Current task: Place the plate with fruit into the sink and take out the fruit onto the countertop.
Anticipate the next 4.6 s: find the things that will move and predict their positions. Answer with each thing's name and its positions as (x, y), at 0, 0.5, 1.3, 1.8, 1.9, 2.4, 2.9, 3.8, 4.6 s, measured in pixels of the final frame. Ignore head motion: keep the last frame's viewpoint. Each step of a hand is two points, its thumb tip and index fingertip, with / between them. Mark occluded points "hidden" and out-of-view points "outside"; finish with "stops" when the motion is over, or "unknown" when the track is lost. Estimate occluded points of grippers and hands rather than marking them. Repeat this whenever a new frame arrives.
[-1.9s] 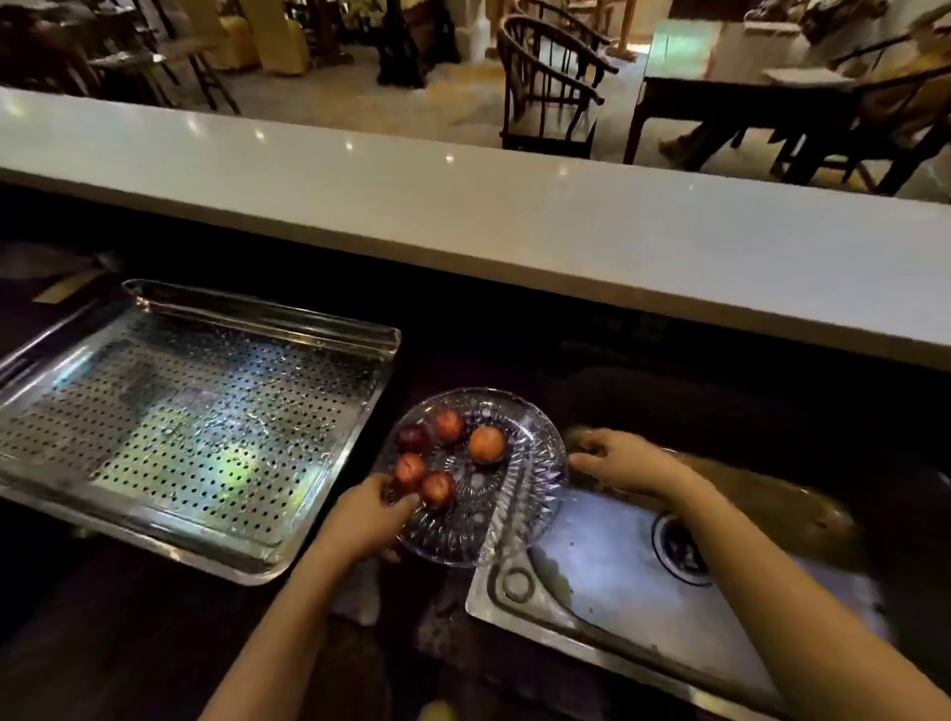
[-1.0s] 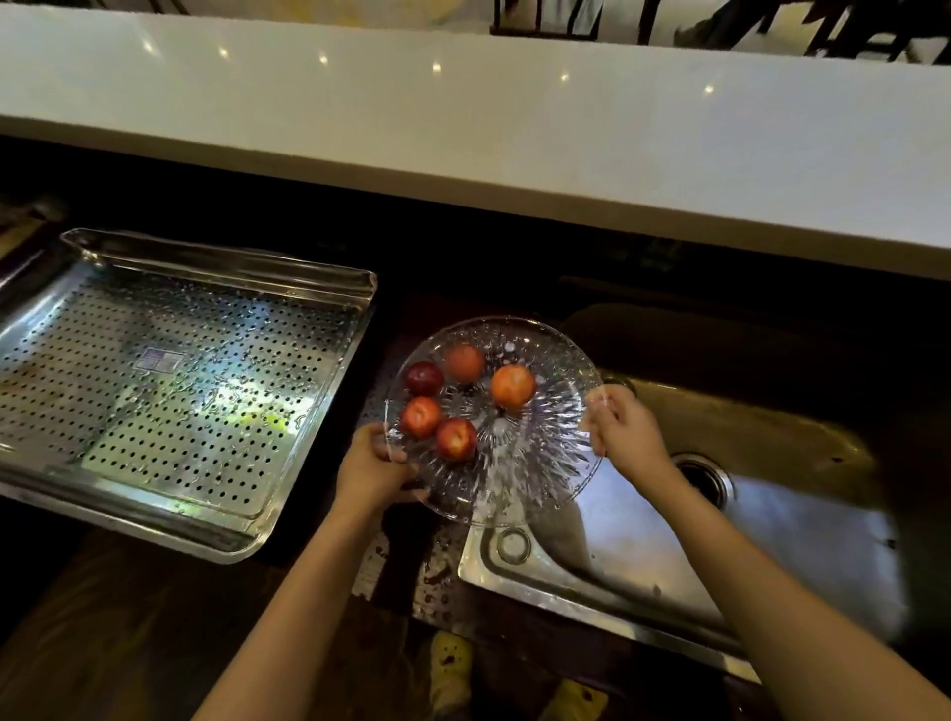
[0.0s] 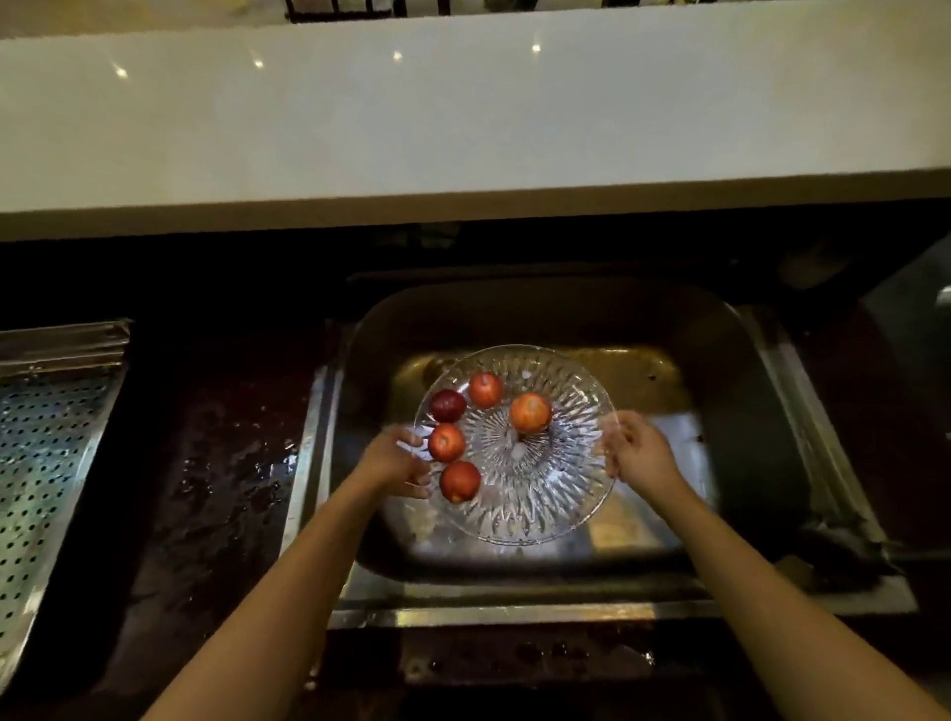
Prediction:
clear cut-glass plate: (516, 443) (514, 462) stops
orange nectarine: (529, 412) (529, 437) (536, 447) (534, 445) (534, 446) (495, 417) (295, 388) (284, 406) (280, 406)
dark red plum: (447, 406) (463, 424) (470, 430) stops
red nectarine: (484, 389) (496, 414) (501, 422) stops
red nectarine: (446, 442) (459, 454) (469, 462) stops
red and yellow nectarine: (459, 480) (470, 486) (479, 492) (483, 485) (484, 486) (458, 459) (247, 449) (255, 463) (249, 464)
left hand: (423, 470)/(423, 444) (430, 479)/(433, 454) (444, 474)/(437, 454) (498, 482)/(459, 473) (491, 480)/(462, 474) (469, 469)/(446, 444) (278, 456)/(234, 432) (285, 469)/(249, 439) (464, 451)/(443, 431)
right hand: (605, 420)/(601, 426) (593, 458)/(589, 467) (591, 462)/(606, 462) (525, 463)/(542, 425) (526, 462)/(542, 426) (488, 438)/(491, 399) (295, 416)/(289, 368) (279, 433)/(281, 382) (511, 435)/(526, 407)

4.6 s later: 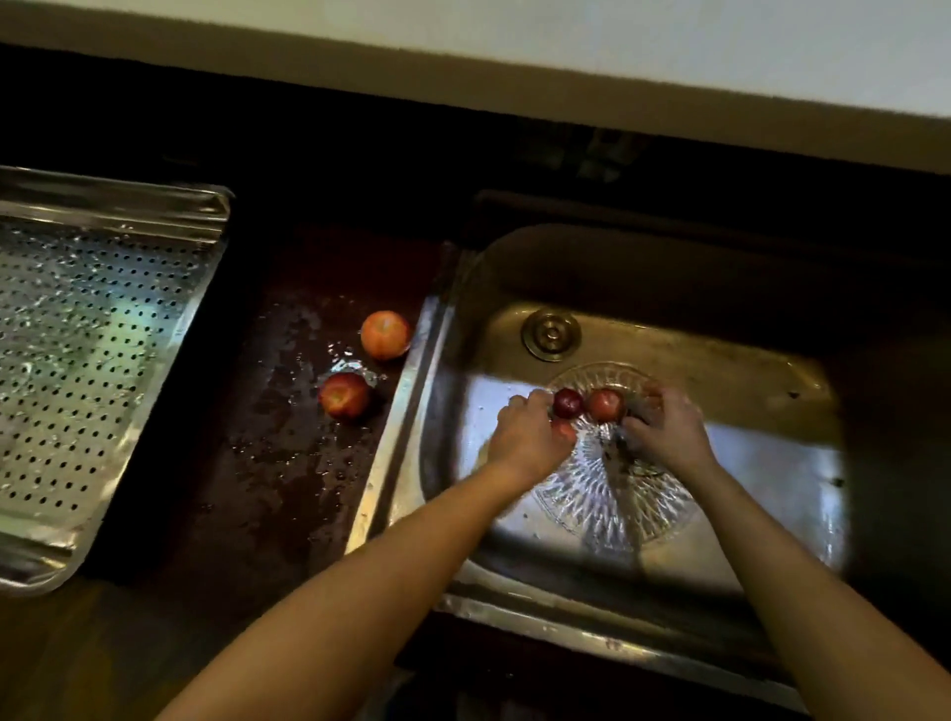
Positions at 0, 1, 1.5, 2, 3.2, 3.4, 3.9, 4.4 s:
dark red plum: (568, 403) (568, 403) (568, 403) (568, 403) (568, 403) (571, 405) (572, 395) (527, 382)
red nectarine: (603, 404) (606, 397) (415, 427) (354, 443) stops
red nectarine: (563, 431) (554, 426) (324, 459) (314, 454) (298, 462) stops
left hand: (575, 433)/(550, 402) (575, 439)/(552, 405) (347, 483)/(311, 437) (330, 473)/(293, 427) (536, 441)/(521, 406) (527, 433)/(527, 405) (530, 405)/(538, 386) (533, 423)/(524, 349)
right hand: (622, 424)/(644, 395) (594, 416)/(606, 378) (404, 458)/(413, 405) (343, 468)/(353, 413) (578, 436)/(597, 406) (563, 426)/(580, 387) (562, 412)/(566, 376) (525, 409)/(521, 350)

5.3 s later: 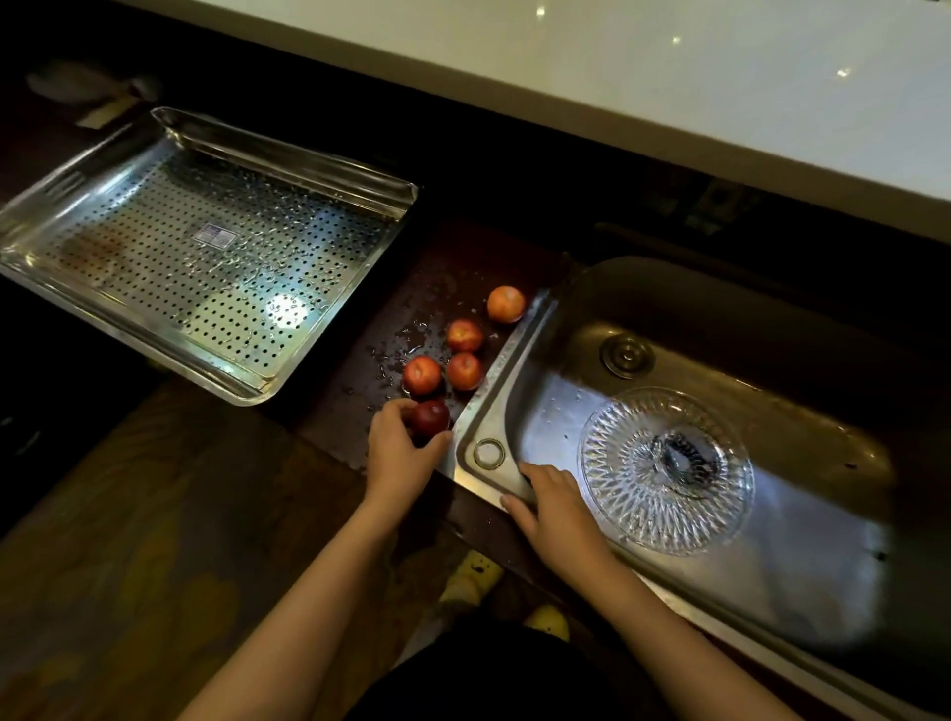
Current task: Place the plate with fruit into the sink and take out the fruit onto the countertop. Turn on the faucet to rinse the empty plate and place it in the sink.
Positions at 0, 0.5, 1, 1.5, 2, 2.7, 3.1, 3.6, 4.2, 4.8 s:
clear cut-glass plate: (666, 470) (666, 470) (663, 471) (695, 465) (843, 496) (905, 516) (922, 518) outside outside outside
left hand: (451, 430)/(418, 405) (564, 472)/(550, 427) (613, 440)/(587, 405) (646, 411)/(641, 401) (757, 400)/(765, 389) (792, 419)/(799, 413) (809, 421)/(816, 413) (842, 417)/(835, 392) outside outside
right hand: (504, 489)/(516, 455) (580, 508)/(585, 488) (714, 519)/(742, 518) (790, 531)/(795, 518) outside outside outside outside outside outside

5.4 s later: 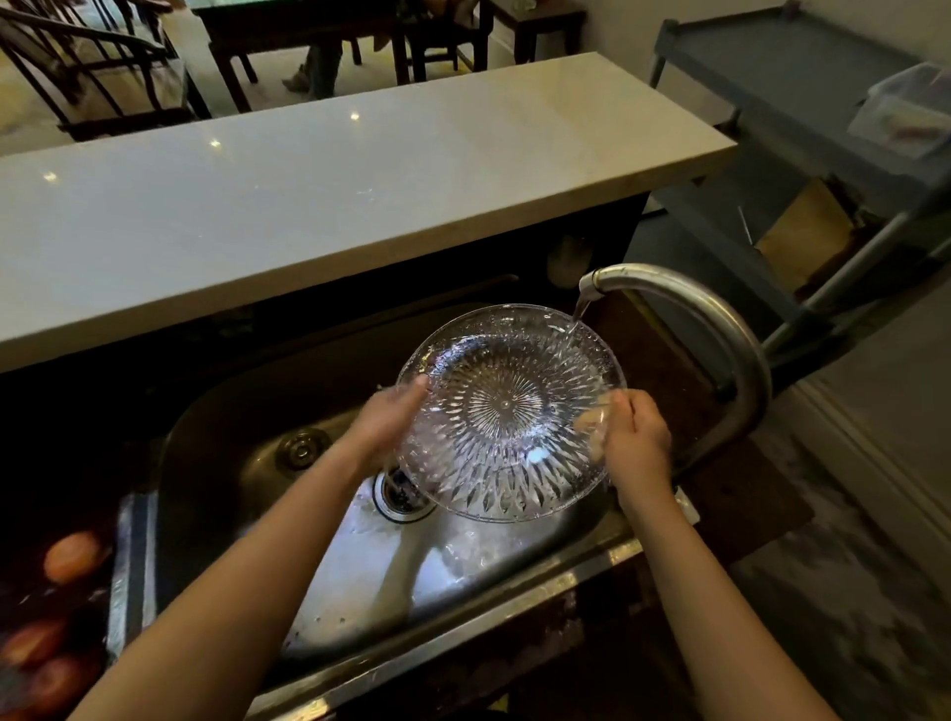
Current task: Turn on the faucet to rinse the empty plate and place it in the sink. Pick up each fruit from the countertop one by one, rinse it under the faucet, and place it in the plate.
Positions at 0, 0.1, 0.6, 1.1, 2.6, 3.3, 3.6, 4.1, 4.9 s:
clear cut-glass plate: (510, 412) (502, 420) (474, 417) (505, 382) (377, 431) (320, 507) (345, 546) (339, 549) (337, 546)
left hand: (430, 379)/(427, 388) (417, 392)/(435, 390) (396, 388)/(403, 371) (445, 377)/(411, 341) (303, 391)/(321, 381) (226, 506)/(217, 495) (264, 571)/(261, 570) (272, 571)/(259, 566) outside
right hand: (621, 392)/(602, 401) (608, 394)/(591, 408) (573, 413)/(569, 427) (600, 368)/(584, 388) (452, 446)/(448, 461) (400, 459)/(387, 471) (408, 494)/(406, 492) (397, 498)/(401, 482) outside/(217, 690)

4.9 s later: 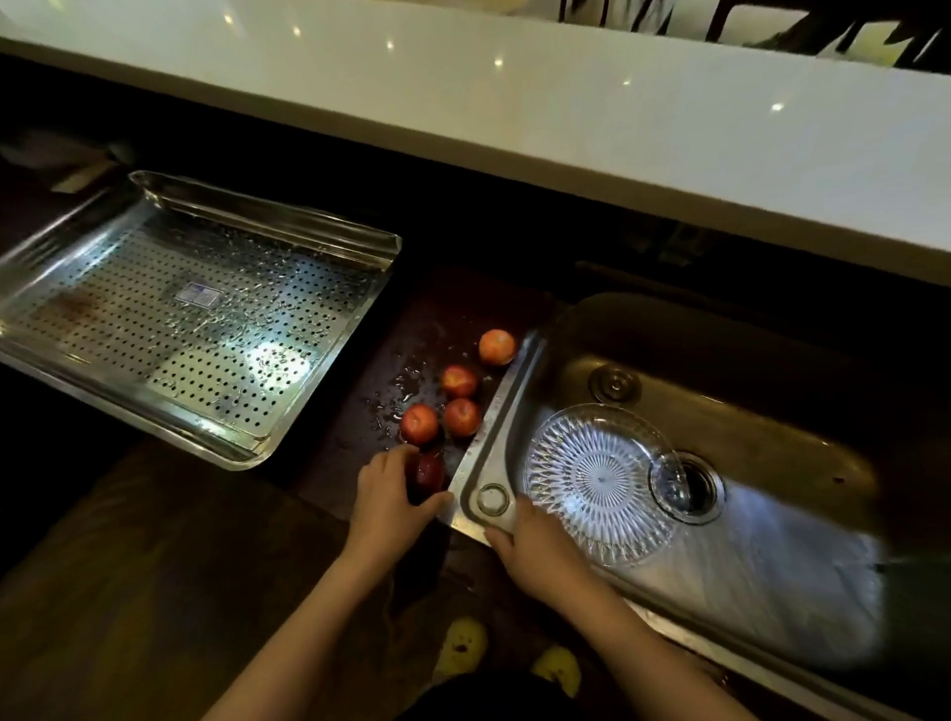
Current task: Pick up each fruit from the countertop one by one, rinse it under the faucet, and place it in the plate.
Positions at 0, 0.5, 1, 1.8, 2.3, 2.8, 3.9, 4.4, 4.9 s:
dark red plum: (426, 471) (442, 467) (729, 459) outside outside outside outside outside outside
left hand: (448, 492)/(414, 446) (466, 487)/(455, 441) (746, 504)/(760, 432) outside outside outside outside outside outside
right hand: (486, 526)/(514, 503) (487, 528)/(511, 499) (764, 462)/(731, 434) outside outside outside outside outside outside

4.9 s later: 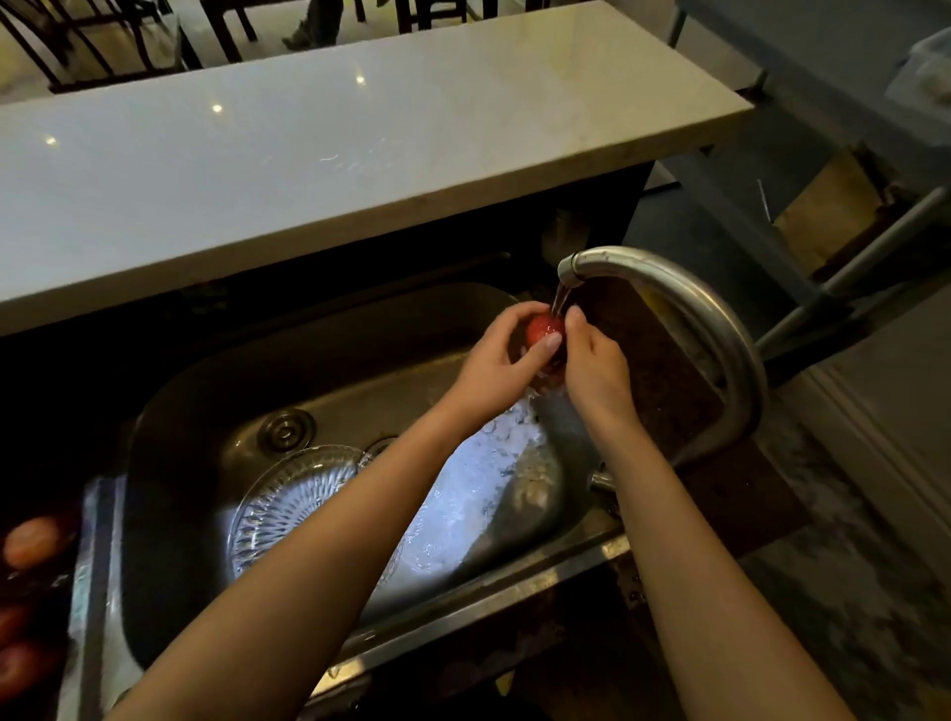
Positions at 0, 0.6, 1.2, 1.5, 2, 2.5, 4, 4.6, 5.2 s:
dark red plum: (544, 333) (433, 465) (320, 539) (324, 548) (302, 554) (302, 554) (302, 554) (302, 554) hidden
red nectarine: outside outside outside outside outside outside (516, 367) (559, 346) (543, 348)
left hand: (557, 339)/(550, 309) (444, 478)/(443, 443) (325, 551)/(313, 526) (326, 551)/(316, 532) (108, 640)/(100, 568) outside (529, 394)/(520, 341) (555, 337)/(562, 320) (545, 366)/(550, 313)
right hand: (574, 306)/(543, 317) (476, 466)/(489, 472) (286, 634)/(313, 613) (274, 649)/(315, 626) (266, 667)/(313, 644) (262, 664)/(308, 660) (531, 347)/(509, 347) (571, 330)/(549, 315) (557, 312)/(525, 321)

